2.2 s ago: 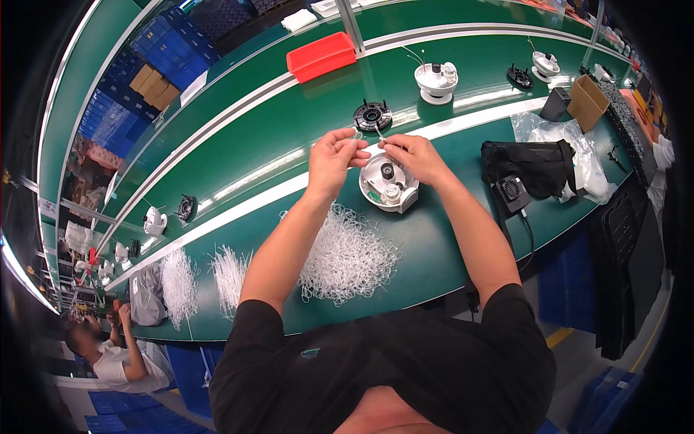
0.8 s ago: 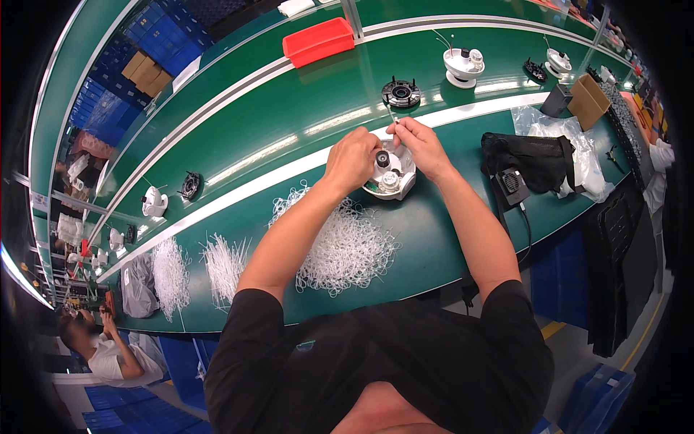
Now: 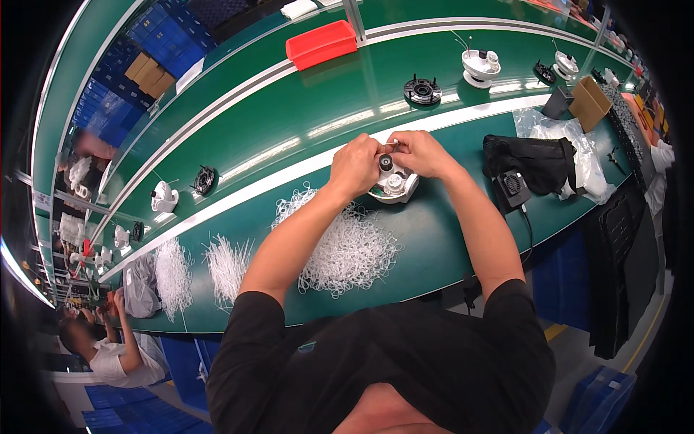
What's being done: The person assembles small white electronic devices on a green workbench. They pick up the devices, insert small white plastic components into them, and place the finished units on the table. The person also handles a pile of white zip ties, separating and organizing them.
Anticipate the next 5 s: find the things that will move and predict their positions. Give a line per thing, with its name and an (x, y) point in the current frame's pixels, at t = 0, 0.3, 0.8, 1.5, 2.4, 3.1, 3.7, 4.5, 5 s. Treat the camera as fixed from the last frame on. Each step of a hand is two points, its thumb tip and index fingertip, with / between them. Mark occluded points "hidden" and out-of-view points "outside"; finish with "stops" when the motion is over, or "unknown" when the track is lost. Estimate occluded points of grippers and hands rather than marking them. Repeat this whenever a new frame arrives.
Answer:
white dome camera housing: (393, 177) (391, 176) (388, 175) (339, 104) (354, 96) stops
white dome camera housing: (164, 199) (164, 199) (164, 199) (164, 199) (164, 199) (164, 199) (195, 174) (282, 162) (411, 184)
left hand: (379, 157)/(376, 154) (376, 154)/(373, 154) (369, 149)/(361, 147) (320, 109)/(325, 115) (377, 198)/(372, 193) (267, 162)/(271, 164) (193, 174)/(201, 179) (298, 161)/(306, 153) (377, 183)/(379, 180)
right hand: (392, 160)/(392, 154) (392, 158)/(391, 152) (395, 148)/(394, 142) (414, 134)/(415, 133) (417, 134)/(416, 133) (422, 135)/(421, 133) (419, 138)/(420, 138) (353, 164)/(354, 136) (409, 151)/(410, 135)

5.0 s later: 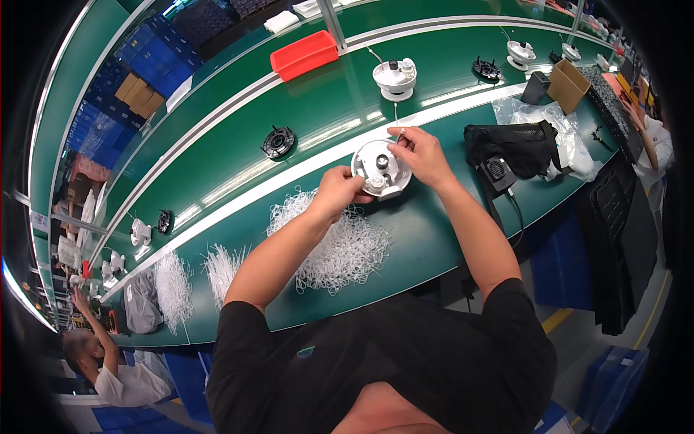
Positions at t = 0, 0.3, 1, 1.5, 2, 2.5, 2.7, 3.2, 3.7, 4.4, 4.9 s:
white dome camera housing: (381, 169) (385, 177) (379, 176) (379, 175) (378, 175) (378, 174) (380, 174) (378, 174) (295, 117) (319, 106) (319, 106)
small white looped tie: hidden hidden (350, 141) (367, 145) hidden hidden hidden hidden hidden hidden hidden
left hand: (363, 181)/(366, 179) (367, 189)/(369, 189) (341, 142)/(342, 139) (362, 147)/(363, 144) (369, 154)/(363, 156) (364, 161)/(363, 159) (364, 160)/(364, 157) (360, 167)/(357, 170) (278, 124)/(284, 128) (354, 214)/(357, 202) (350, 213)/(349, 205)
right hand: (391, 147)/(392, 132) (394, 141)/(399, 135) (377, 146)/(369, 141) (375, 149)/(370, 147) (377, 141)/(374, 141) (381, 152)/(382, 151) (383, 158)/(383, 153) (406, 127)/(397, 124) (395, 138)/(392, 134) stops

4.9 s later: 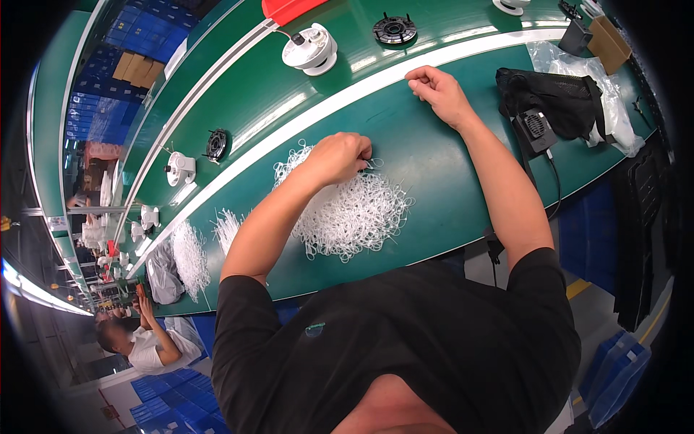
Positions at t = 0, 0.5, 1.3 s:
small white looped tie: (373, 162) (365, 137) (339, 130)
left hand: (362, 167)/(361, 158) (357, 146)/(352, 144) (333, 139)/(334, 134)
right hand: (410, 82)/(407, 79) (401, 90)/(401, 82) (345, 134)/(343, 135)

